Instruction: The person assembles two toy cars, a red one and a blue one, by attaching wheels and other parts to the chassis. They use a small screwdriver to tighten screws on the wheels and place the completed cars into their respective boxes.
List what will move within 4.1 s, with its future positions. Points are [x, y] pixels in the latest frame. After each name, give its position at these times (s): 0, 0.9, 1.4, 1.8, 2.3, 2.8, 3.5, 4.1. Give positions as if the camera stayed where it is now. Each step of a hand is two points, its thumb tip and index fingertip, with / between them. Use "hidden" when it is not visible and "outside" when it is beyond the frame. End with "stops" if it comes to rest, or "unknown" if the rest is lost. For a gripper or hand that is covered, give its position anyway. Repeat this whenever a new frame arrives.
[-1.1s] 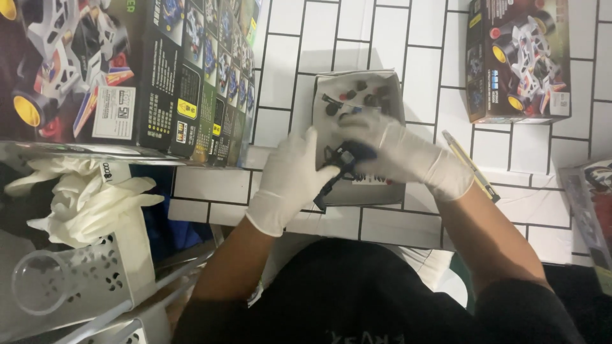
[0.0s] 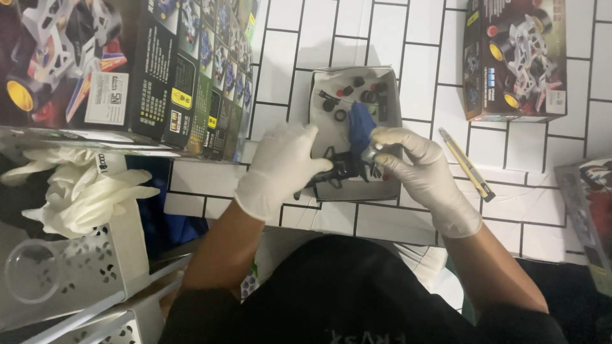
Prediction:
yellow utility knife: [466, 164] [449, 150] [381, 169] [378, 168] [364, 168] [356, 166] [370, 172] [365, 169]
small silver motor: [371, 152] [343, 132] [346, 145] [345, 151] [344, 142] [343, 133] [344, 148] [337, 150]
left hand: [334, 169]/[320, 146] [344, 133]/[364, 148] [346, 144]/[373, 136] [349, 149]/[374, 149] [341, 132]/[362, 133] [336, 129]/[352, 128] [345, 140]/[366, 140] [356, 149]/[362, 135]
right hand: [371, 161]/[373, 145] [448, 158]/[444, 142] [391, 183]/[374, 157] [390, 189]/[372, 159] [356, 180]/[349, 156] [350, 178]/[350, 154] [368, 186]/[360, 162] [360, 181]/[357, 165]

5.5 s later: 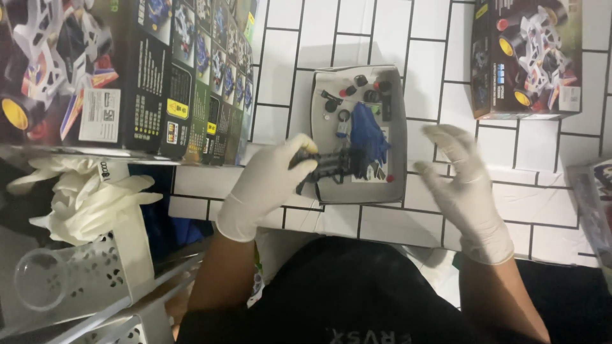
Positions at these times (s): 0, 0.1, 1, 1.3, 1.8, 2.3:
black toy car chassis: [330, 164] [340, 167] [351, 135] [344, 137] [313, 135] [332, 137]
left hand: [312, 164]/[314, 161] [319, 161]/[327, 151] [329, 119]/[333, 111] [328, 141]/[326, 110] [286, 97]/[338, 105] [323, 135]/[319, 103]
right hand: [422, 164]/[428, 132] [392, 175]/[391, 136] [351, 172]/[350, 152] [349, 169]/[348, 168] [360, 153]/[353, 142] [335, 159]/[326, 152]

